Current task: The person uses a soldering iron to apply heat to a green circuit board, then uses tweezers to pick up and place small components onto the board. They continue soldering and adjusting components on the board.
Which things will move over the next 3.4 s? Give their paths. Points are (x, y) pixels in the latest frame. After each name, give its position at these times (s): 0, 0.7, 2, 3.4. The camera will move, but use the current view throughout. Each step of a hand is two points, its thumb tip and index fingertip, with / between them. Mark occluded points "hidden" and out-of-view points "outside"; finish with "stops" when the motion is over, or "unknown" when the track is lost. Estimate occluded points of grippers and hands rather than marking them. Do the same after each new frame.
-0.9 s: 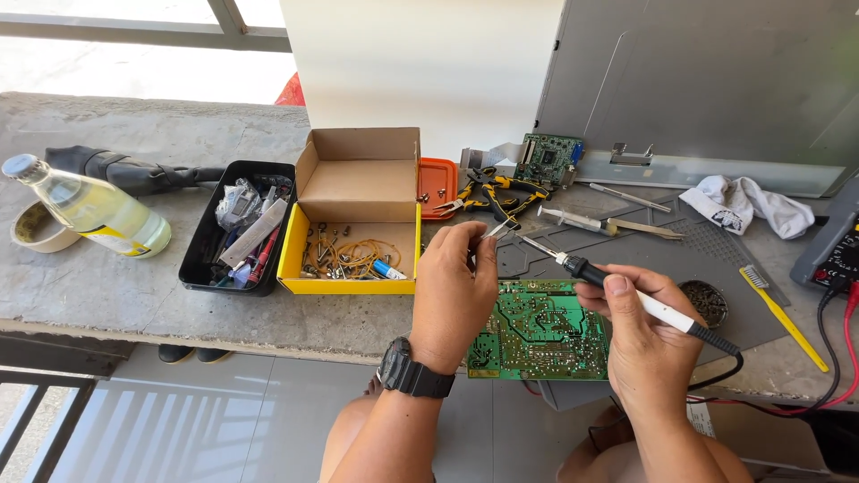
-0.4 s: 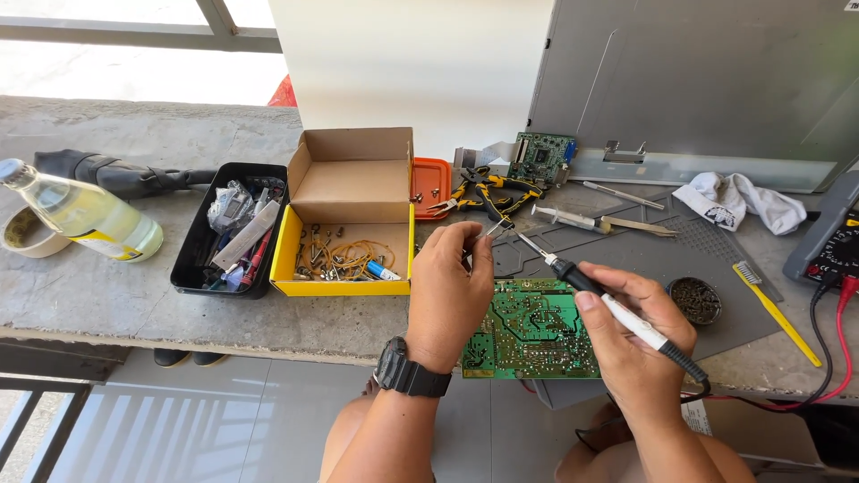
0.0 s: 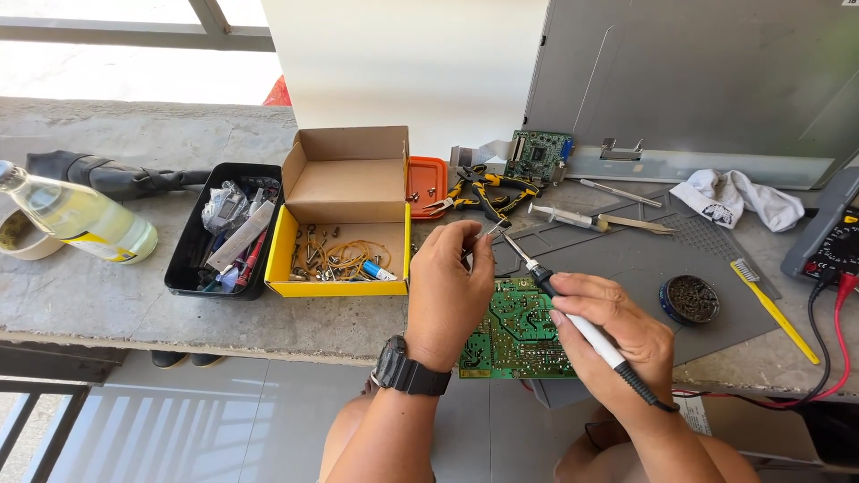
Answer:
black and white soldering iron: (573, 318) (558, 324) outside (834, 331)
small electronic component with metal leads: (490, 231) (490, 231) (475, 241) hidden
left hand: (487, 240)/(480, 231) (480, 238)/(478, 239) (476, 248)/(471, 248) (404, 231)/(406, 211)
right hand: (553, 312)/(555, 304) (544, 315)/(528, 322) (857, 325)/outside (822, 311)/(824, 315)

